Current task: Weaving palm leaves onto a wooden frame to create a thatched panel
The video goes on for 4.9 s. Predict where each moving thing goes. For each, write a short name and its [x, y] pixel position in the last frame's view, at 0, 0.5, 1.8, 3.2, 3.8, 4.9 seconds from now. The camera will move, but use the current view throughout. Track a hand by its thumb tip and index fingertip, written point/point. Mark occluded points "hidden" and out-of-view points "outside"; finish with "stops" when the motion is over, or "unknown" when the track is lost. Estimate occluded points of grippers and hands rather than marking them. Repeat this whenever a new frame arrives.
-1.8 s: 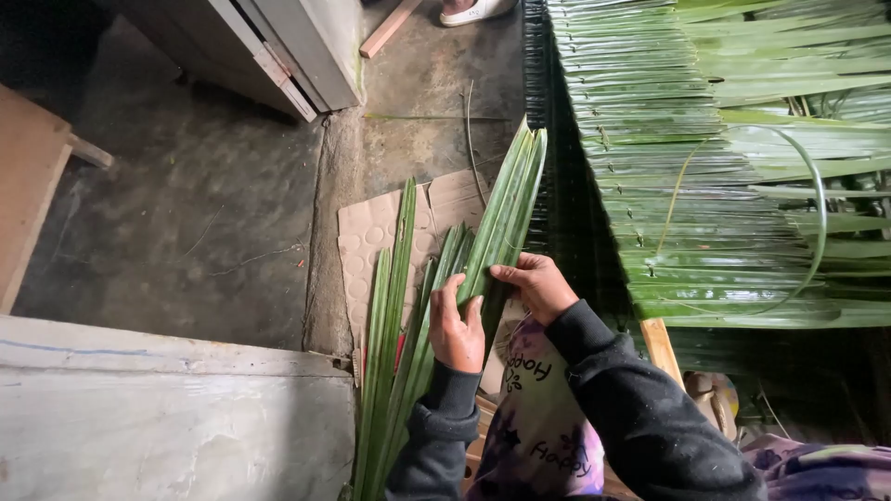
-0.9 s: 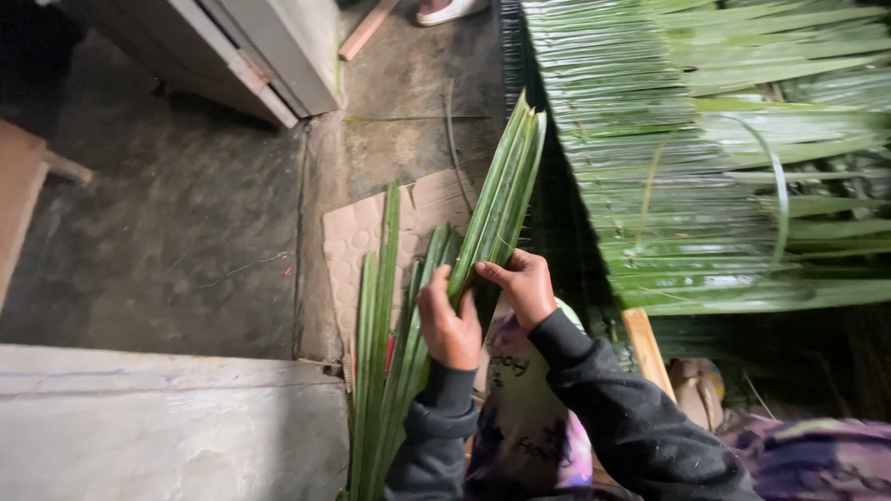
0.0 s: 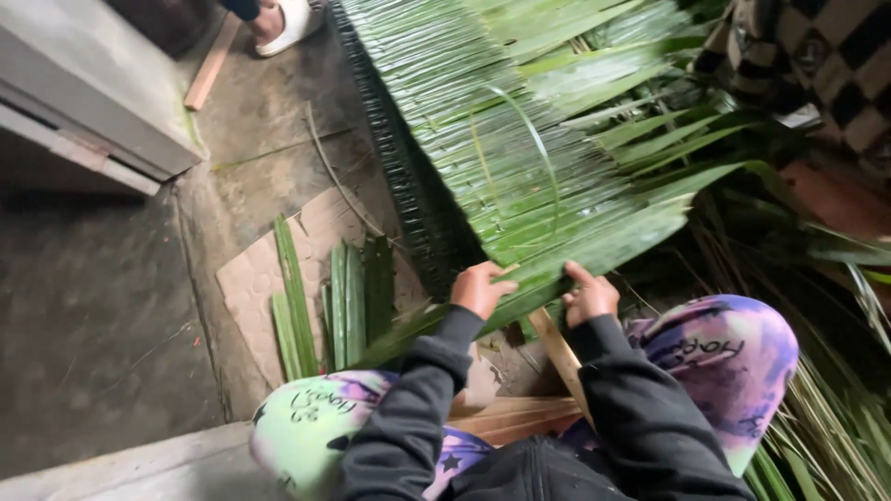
folded green palm leaves: [536, 283] [517, 286] [517, 289] [514, 284] [515, 285] [529, 275]
left hand: [516, 289]/[502, 277] [497, 285]/[486, 286] [495, 287]/[485, 289] [496, 286]/[482, 288] [497, 286]/[486, 289] [499, 285]/[471, 299]
right hand: [567, 260]/[585, 274] [543, 266]/[568, 275] [534, 267]/[546, 280] [538, 260]/[561, 277] [532, 266]/[546, 278] [530, 264]/[551, 280]

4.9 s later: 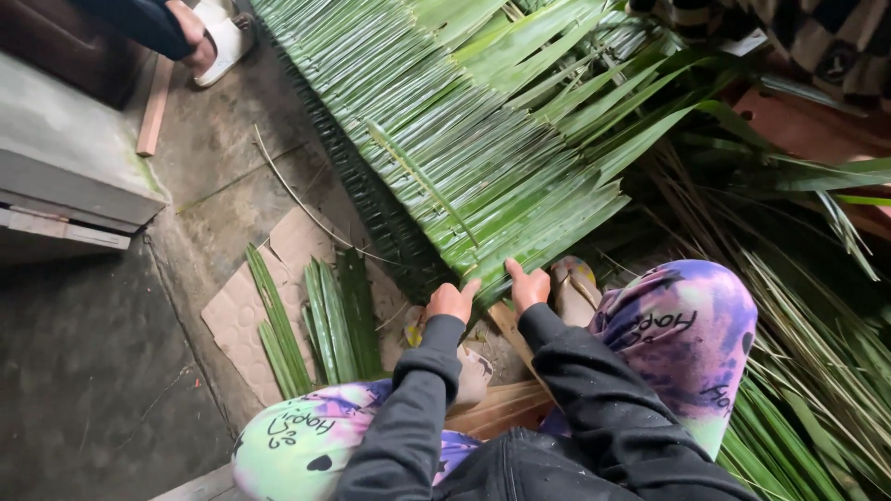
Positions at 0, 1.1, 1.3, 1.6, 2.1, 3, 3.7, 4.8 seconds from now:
folded green palm leaves: [508, 267] [533, 257] [549, 246] [552, 247] [550, 240] [554, 248] [556, 257] [552, 237]
left hand: [479, 281]/[455, 298] [494, 261]/[482, 267] [494, 268]/[484, 276] [490, 271]/[480, 281] [488, 271]/[478, 279] [493, 261]/[475, 272] [469, 265]/[482, 278] [469, 262]/[470, 274]
right hand: [505, 258]/[530, 269] [508, 253]/[523, 277] [528, 239]/[559, 252] [565, 209]/[577, 209] [565, 191]/[578, 200] [578, 203]/[591, 221] [584, 216]/[600, 240] [570, 193]/[578, 207]

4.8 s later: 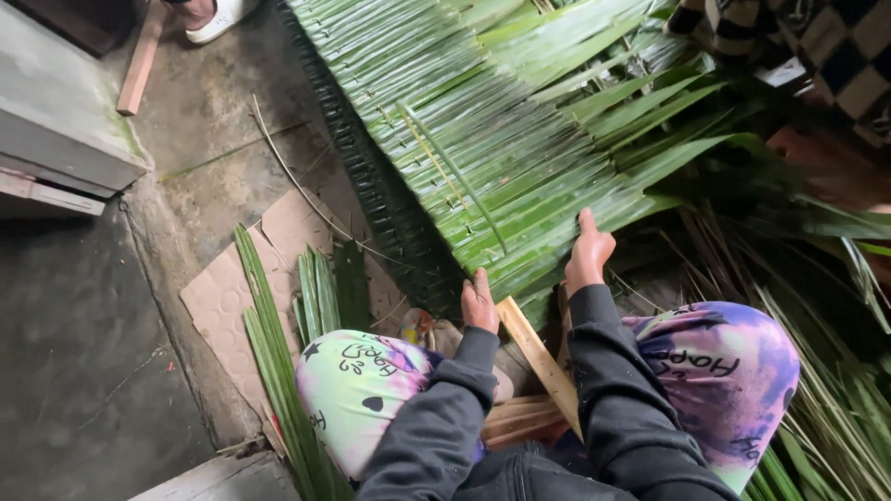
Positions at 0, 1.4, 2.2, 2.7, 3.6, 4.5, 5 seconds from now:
left hand: [480, 267]/[476, 279] [501, 261]/[482, 258] [505, 259]/[485, 255] [505, 261]/[483, 256] [501, 258]/[484, 252] [486, 283]/[464, 292] [527, 255]/[515, 241]
right hand: [587, 208]/[591, 223] [581, 205]/[589, 218] [575, 233]/[576, 245] [566, 247]/[563, 259] [515, 241]/[530, 252] [493, 247]/[513, 264] [500, 273]/[508, 280]

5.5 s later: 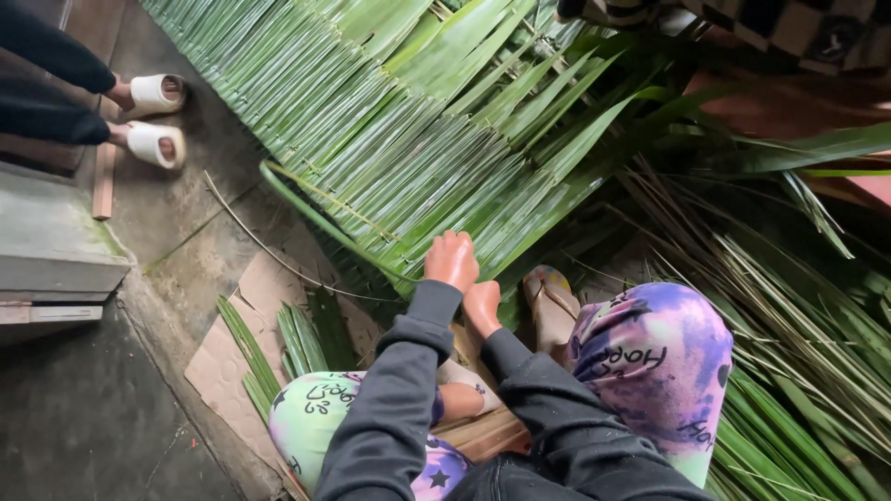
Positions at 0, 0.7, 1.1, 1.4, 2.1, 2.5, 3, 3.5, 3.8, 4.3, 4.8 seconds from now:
folded green palm leaves: [522, 234] [526, 228] [528, 226] [528, 225] [501, 245] [492, 247] stops
thin green stitching strip: [290, 198] [290, 198] [290, 198] [290, 198] [344, 165] [360, 155] [342, 159] [375, 186] [399, 219] [374, 206] [374, 190]
left hand: [462, 256]/[460, 249] [474, 236]/[471, 232] [480, 223]/[480, 223] [488, 228]/[492, 227] [372, 299]/[378, 313] [399, 243]/[384, 232] [372, 217]/[378, 228] [415, 275]/[410, 281] [426, 275]/[420, 280] stops
right hand: [459, 283]/[466, 289] [455, 278]/[467, 285] [453, 274]/[467, 281] [453, 270]/[467, 277] [440, 269]/[460, 273] [438, 266]/[463, 269] [437, 266]/[459, 268] stops

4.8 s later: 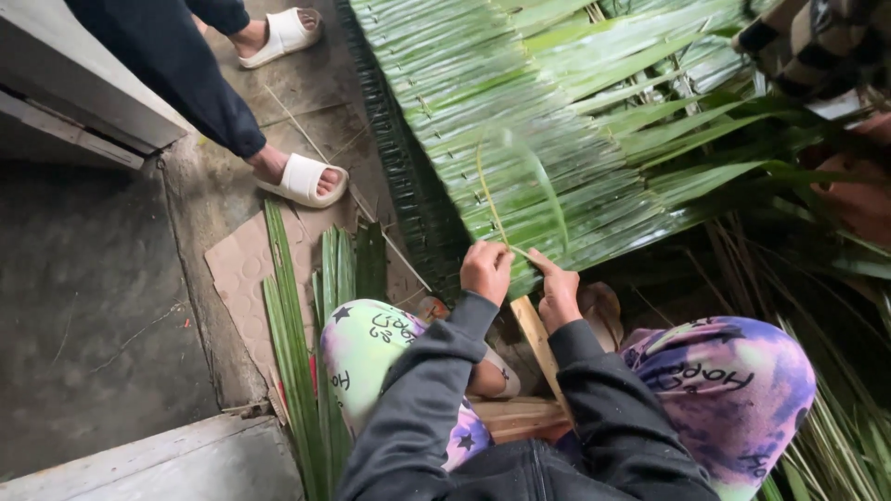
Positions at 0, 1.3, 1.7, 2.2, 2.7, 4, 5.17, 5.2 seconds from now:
thin green stitching strip: [526, 153] [509, 139] [527, 257] [516, 189] [540, 197] [552, 197] [541, 198] [542, 197]
left hand: [514, 258]/[507, 255] [477, 253]/[476, 255] [512, 291]/[507, 288] [489, 293]/[493, 285] [496, 286]/[500, 282] [505, 279]/[517, 286] stops

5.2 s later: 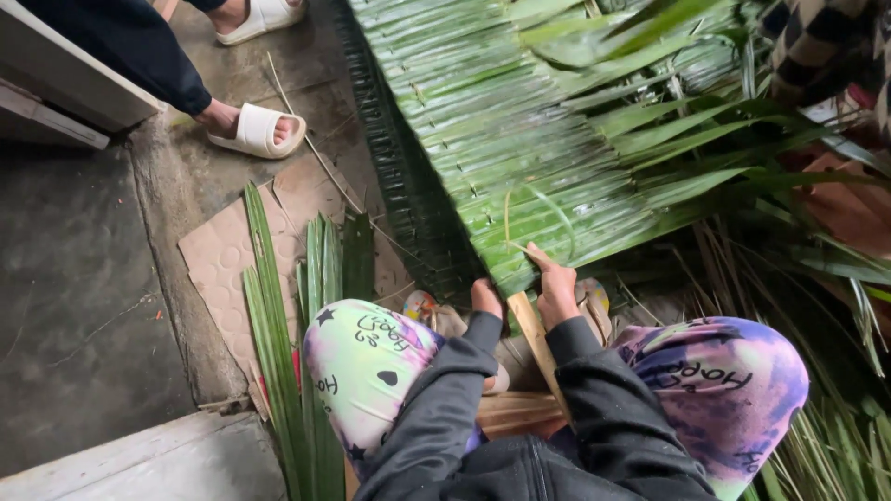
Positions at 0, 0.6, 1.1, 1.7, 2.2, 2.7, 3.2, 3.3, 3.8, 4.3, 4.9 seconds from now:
thin green stitching strip: [537, 193] [532, 187] [486, 276] [450, 240] [474, 180] [480, 224] [496, 179] [508, 183] [507, 168] [606, 150] [624, 171]
left hand: [498, 278]/[507, 278] [524, 257]/[519, 260] [442, 268]/[453, 280] [449, 139]/[452, 142] [499, 207]/[493, 209] [511, 278]/[514, 270] [540, 291]/[522, 262] [528, 281]/[527, 269] [568, 291]/[550, 272] [568, 293]/[559, 325] [607, 320]/[588, 343]
right hand: [526, 242]/[539, 247] [524, 240]/[536, 249] [518, 240]/[530, 252] [523, 236]/[535, 253] [521, 239]/[533, 254] [521, 237]/[534, 254] [521, 241]/[533, 256] [524, 243]/[534, 257] [518, 249]/[524, 257] [527, 241]/[534, 254] [526, 237]/[536, 249]

